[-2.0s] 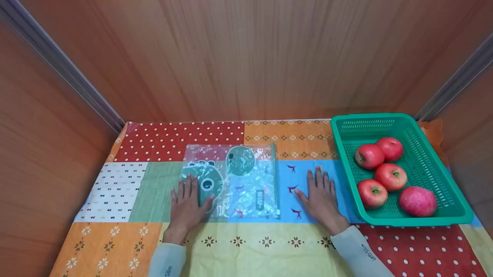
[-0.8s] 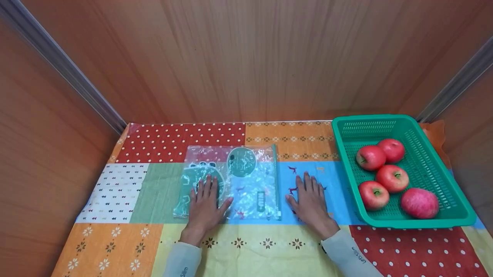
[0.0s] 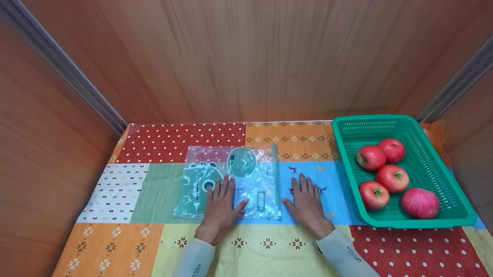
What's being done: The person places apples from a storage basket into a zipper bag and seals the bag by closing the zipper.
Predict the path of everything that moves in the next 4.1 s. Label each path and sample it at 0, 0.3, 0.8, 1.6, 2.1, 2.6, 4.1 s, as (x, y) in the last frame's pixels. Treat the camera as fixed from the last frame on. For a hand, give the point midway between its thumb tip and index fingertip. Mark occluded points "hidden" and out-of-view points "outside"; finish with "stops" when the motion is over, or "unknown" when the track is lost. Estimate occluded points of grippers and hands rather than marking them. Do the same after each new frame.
right hand: (285, 189) (283, 189) (281, 190) (276, 191) (272, 193) (270, 193) (277, 176)

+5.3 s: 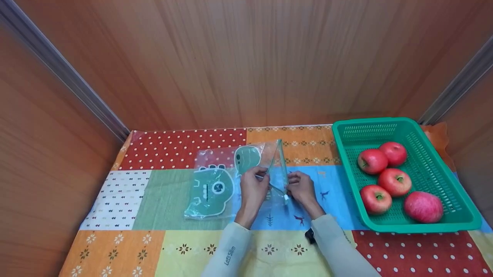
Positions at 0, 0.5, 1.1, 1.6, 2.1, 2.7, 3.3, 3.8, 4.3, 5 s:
right hand: (283, 182) (284, 181) (285, 180) (285, 177) (287, 172) (290, 169) (293, 173) (310, 172) (331, 176) (358, 178)

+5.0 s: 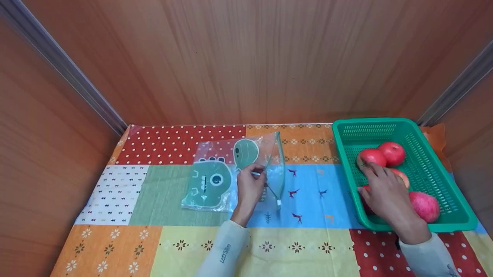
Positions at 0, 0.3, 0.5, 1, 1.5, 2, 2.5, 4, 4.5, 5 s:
red apple: (367, 199) (367, 199) (367, 199) (367, 199) (371, 199) (370, 197) (371, 192) (344, 167) (327, 169) (311, 171)
right hand: (356, 178) (364, 186) (367, 190) (369, 197) (366, 200) (367, 200) (371, 193) (344, 173) (326, 174) (309, 175)

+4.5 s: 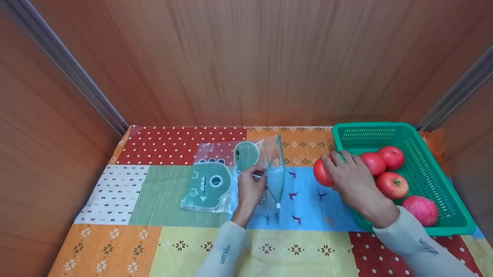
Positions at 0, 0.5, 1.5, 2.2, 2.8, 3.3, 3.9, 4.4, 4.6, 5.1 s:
red apple: (327, 171) (311, 173) (293, 176) (284, 175) (281, 174) (277, 173) (274, 172) stops
right hand: (325, 177) (309, 177) (289, 180) (279, 179) (276, 176) (273, 173) stops

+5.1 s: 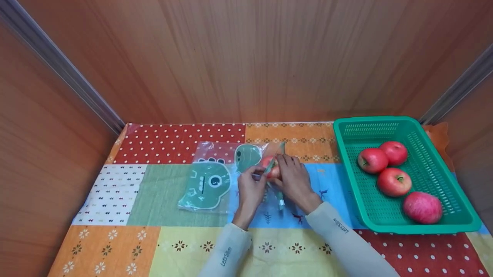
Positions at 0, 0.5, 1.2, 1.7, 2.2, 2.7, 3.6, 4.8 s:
right hand: (270, 168) (278, 170) (290, 171) (305, 168) (325, 167) (346, 168) (378, 169) (387, 179)

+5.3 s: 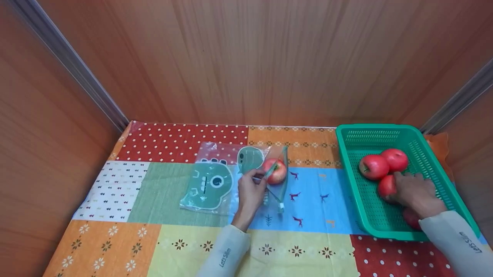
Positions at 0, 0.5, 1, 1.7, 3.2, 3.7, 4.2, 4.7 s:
red apple: (391, 189) (390, 188) (388, 189) (390, 181) (367, 165) (350, 167) (335, 171) (325, 176)
right hand: (388, 188) (386, 189) (386, 189) (387, 184) (366, 169) (349, 172) (334, 177) (325, 180)

